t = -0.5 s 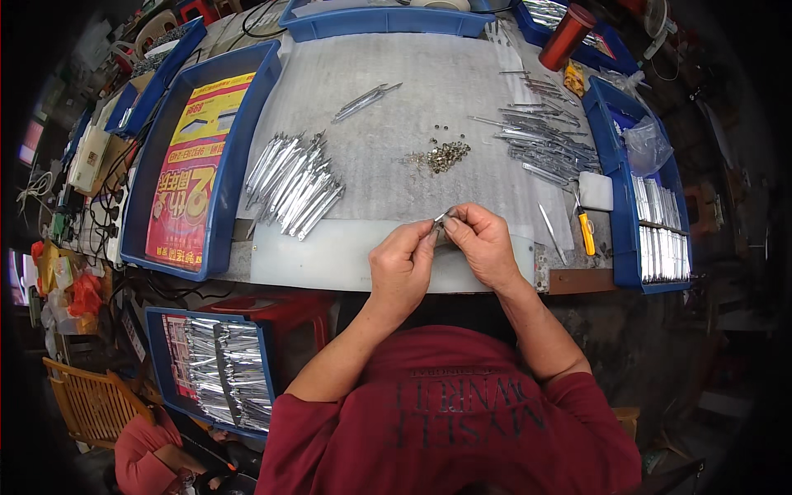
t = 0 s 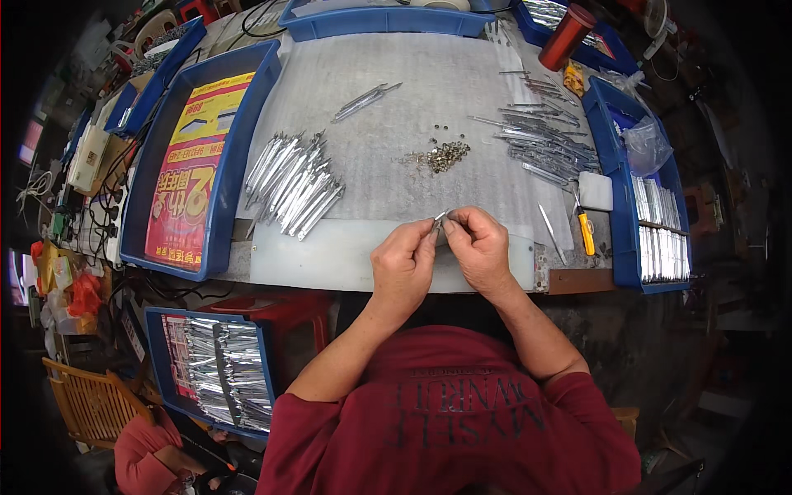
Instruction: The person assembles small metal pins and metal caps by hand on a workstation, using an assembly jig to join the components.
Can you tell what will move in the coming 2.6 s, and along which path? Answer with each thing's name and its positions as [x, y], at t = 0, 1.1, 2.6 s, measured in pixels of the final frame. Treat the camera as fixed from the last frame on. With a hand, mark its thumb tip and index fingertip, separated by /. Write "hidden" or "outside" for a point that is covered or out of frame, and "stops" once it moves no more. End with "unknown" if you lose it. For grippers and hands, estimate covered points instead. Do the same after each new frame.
slim silver metal pin: [439, 218] [440, 216] [411, 205]
left hand: [433, 233]/[431, 223] [435, 232]/[432, 224] [407, 217]/[404, 206]

